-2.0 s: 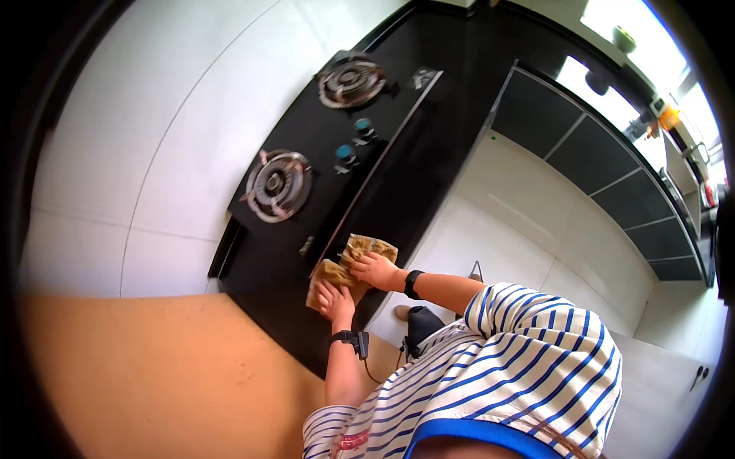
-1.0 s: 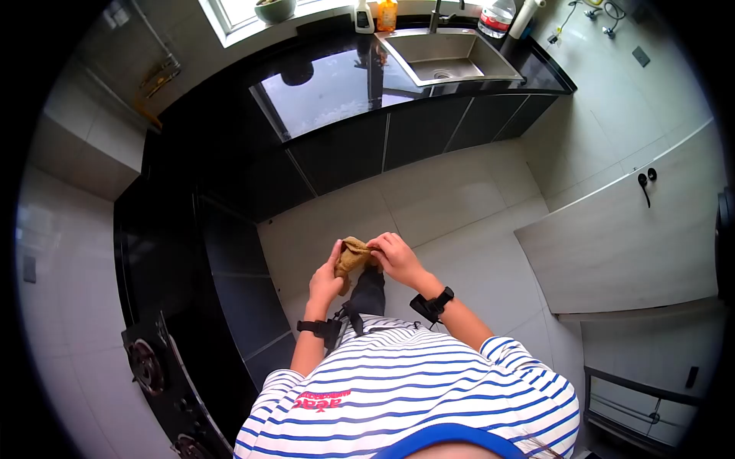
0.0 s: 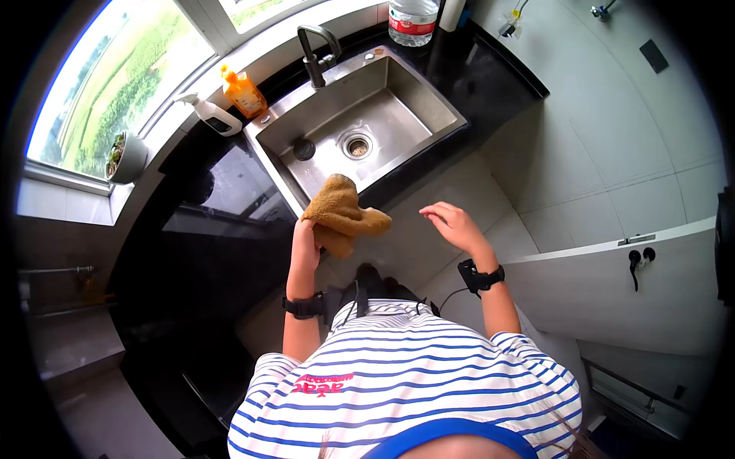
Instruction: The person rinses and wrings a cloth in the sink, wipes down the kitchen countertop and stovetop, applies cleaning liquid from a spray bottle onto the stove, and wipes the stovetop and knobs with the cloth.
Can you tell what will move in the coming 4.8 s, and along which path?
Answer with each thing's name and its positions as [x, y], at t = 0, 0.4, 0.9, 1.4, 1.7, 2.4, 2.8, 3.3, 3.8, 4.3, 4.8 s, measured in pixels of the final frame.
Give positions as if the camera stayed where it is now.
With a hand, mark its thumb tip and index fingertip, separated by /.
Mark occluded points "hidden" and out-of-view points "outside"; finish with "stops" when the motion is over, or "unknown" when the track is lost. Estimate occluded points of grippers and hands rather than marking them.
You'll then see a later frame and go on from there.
tan cleaning cloth: [341, 213] [308, 90] [324, 57] [351, 45] [354, 40] [358, 42] [357, 38] [358, 38] [347, 41] [346, 45] [349, 54]
dark metal faucet handle: [327, 60] [327, 60] [330, 60] [333, 57] [335, 55] [338, 46] stops
left hand: [315, 211]/[325, 202] [297, 89]/[304, 83] [315, 57]/[316, 55] [342, 45]/[342, 43] [348, 40]/[345, 36] [350, 41]/[346, 36] [348, 34]/[347, 29] [346, 34]/[344, 28] [342, 36]/[342, 27] [363, 47]/[334, 43] [344, 57]/[336, 51]
right hand: [432, 218]/[425, 213] [360, 33]/[353, 31] [329, 34]/[330, 34] [339, 30]/[341, 32] [343, 29]/[344, 30] [353, 22]/[349, 20] [354, 27]/[348, 27] [357, 38]/[346, 33] [353, 50]/[347, 46] [346, 42]/[341, 39] [360, 45]/[356, 51]

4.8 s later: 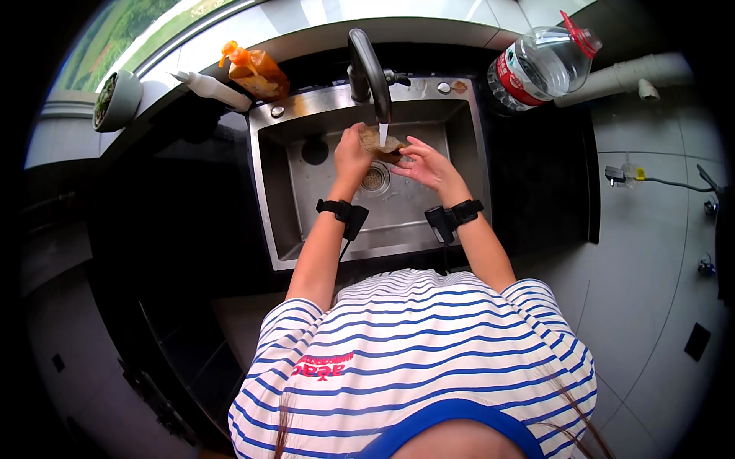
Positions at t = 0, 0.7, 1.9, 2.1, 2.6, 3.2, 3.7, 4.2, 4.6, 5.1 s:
tan cleaning cloth: [380, 145] [388, 158] [386, 158] [387, 162] [389, 139] [349, 154] [371, 209] [368, 214] [367, 224] [374, 203]
left hand: [370, 144]/[364, 126] [383, 173]/[379, 164] [382, 170]/[379, 169] [384, 182]/[385, 181] [385, 160]/[381, 148] [357, 172]/[352, 167] [359, 228]/[359, 203] [364, 232]/[365, 232] [360, 246]/[362, 237] [364, 230]/[356, 196]
right hand: [402, 148]/[398, 137] [390, 132]/[401, 139] [391, 123]/[387, 130] [389, 132]/[388, 138] [403, 110]/[407, 108] [393, 94]/[401, 74] [369, 179]/[368, 182] [364, 187]/[371, 192] [356, 197]/[367, 201] [382, 172]/[387, 176]

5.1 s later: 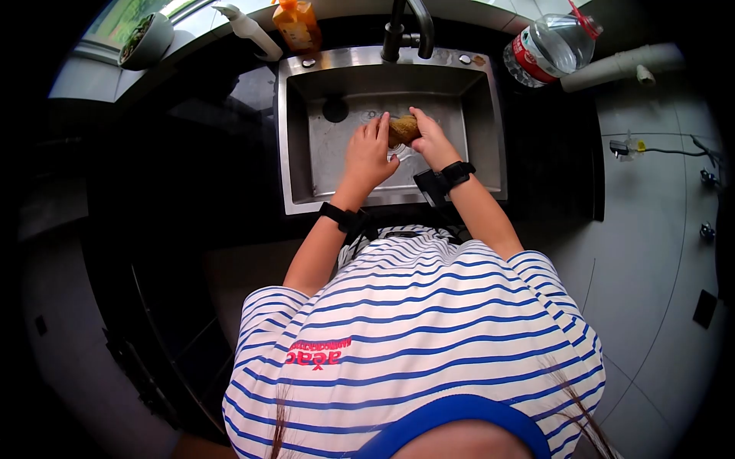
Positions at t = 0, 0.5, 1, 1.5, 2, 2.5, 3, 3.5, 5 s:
tan cleaning cloth: [402, 130] [393, 140] [373, 152] [326, 234] [237, 337] [163, 391] [130, 372] [101, 350] [100, 324]
left hand: [392, 154]/[387, 114] [396, 159]/[390, 156] [372, 180]/[368, 174] [325, 255]/[322, 239] [232, 348]/[219, 332] [169, 391]/[161, 382] [132, 372]/[131, 371] [99, 353]/[99, 353] [107, 338]/[107, 338]
right hand: [410, 104]/[414, 110] [387, 99]/[386, 114] [375, 112]/[387, 128] [334, 207]/[327, 207] [239, 335]/[238, 317] [170, 395]/[167, 397] [131, 373]/[123, 372] [106, 348]/[102, 346] [96, 314]/[95, 311]

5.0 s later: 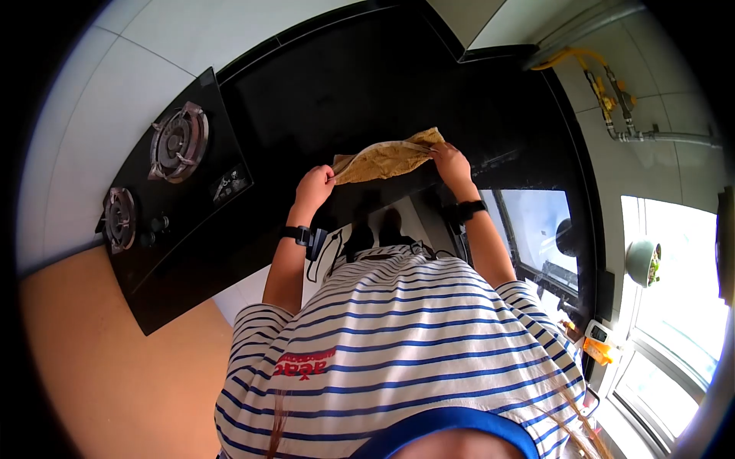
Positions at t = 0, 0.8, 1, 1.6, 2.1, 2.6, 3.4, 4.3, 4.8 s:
tan cleaning cloth: [386, 158] [389, 197] [391, 198] [385, 199] [361, 175] [356, 179] [334, 61] [305, 163] [358, 210]
left hand: [335, 183]/[328, 176] [335, 240]/[338, 230] [340, 247]/[343, 231] [325, 226]/[324, 217] [289, 222]/[289, 213] [327, 191]/[305, 171] [323, 67]/[305, 53] [294, 163]/[282, 150] [346, 210]/[330, 195]
right hand: [431, 156]/[434, 148] [454, 207]/[444, 198] [456, 207]/[450, 197] [454, 186]/[459, 180] [451, 173]/[454, 165] [378, 169]/[398, 140] unknown

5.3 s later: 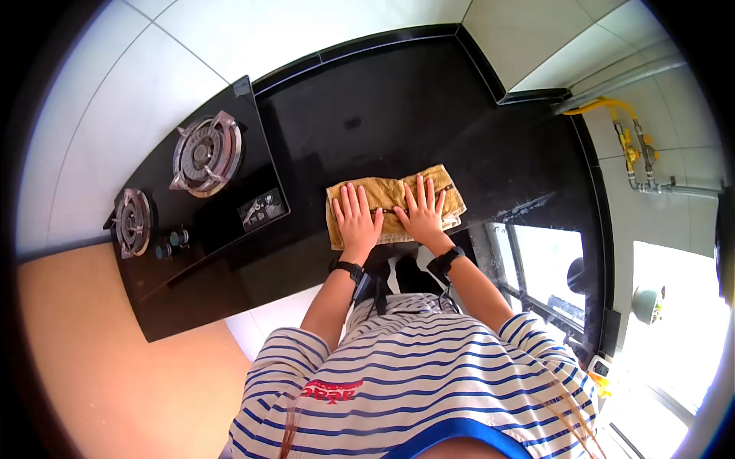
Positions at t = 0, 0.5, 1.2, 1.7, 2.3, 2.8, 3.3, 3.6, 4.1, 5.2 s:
tan cleaning cloth: [392, 207] [393, 204] [393, 208] [393, 205] [402, 171] [397, 196] [394, 179] [388, 170] [376, 207] [206, 315]
left hand: [378, 206]/[357, 184] [352, 233]/[338, 229] [335, 231]/[327, 221] [335, 233]/[326, 234] [329, 213]/[331, 219] [383, 201]/[368, 177] [384, 188]/[374, 160] [381, 181]/[369, 154] [369, 223]/[360, 202] [196, 321]/[189, 317]
right hand: [395, 209]/[405, 183] [457, 205]/[462, 196] [461, 199]/[461, 194] [455, 219]/[463, 215] [483, 174]/[486, 168] [409, 191]/[435, 165] [389, 171]/[422, 138] [382, 156]/[415, 120] [377, 192]/[392, 169] [204, 306]/[198, 291]

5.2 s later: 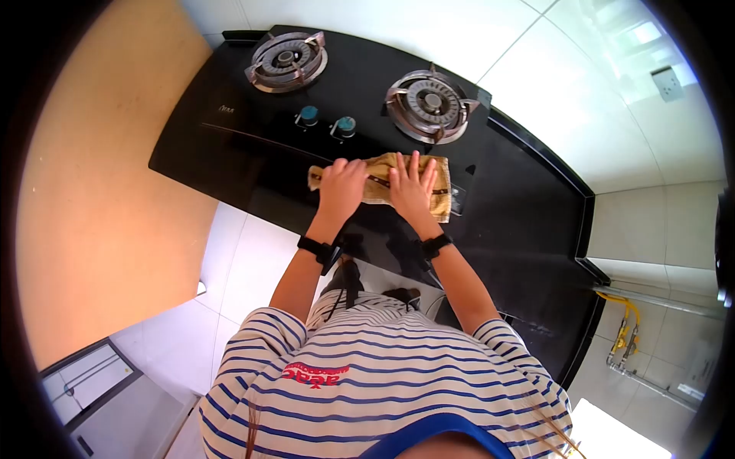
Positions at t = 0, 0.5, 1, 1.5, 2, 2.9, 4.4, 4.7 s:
tan cleaning cloth: [382, 184] [358, 170] [408, 191] [341, 156] [233, 129] [234, 112] [244, 114] [245, 110]
left hand: [366, 177]/[365, 162] [345, 169]/[338, 154] [395, 190]/[393, 173] [312, 154]/[318, 141] [214, 125]/[218, 116] [230, 124]/[219, 109] [241, 130]/[241, 110] [241, 115]/[241, 106]
right hand: [391, 173]/[398, 154] [360, 167]/[365, 144] [411, 190]/[419, 167] [340, 156]/[355, 136] [230, 134]/[244, 113] [241, 121]/[265, 98] [246, 131]/[252, 105] [252, 124]/[254, 102]

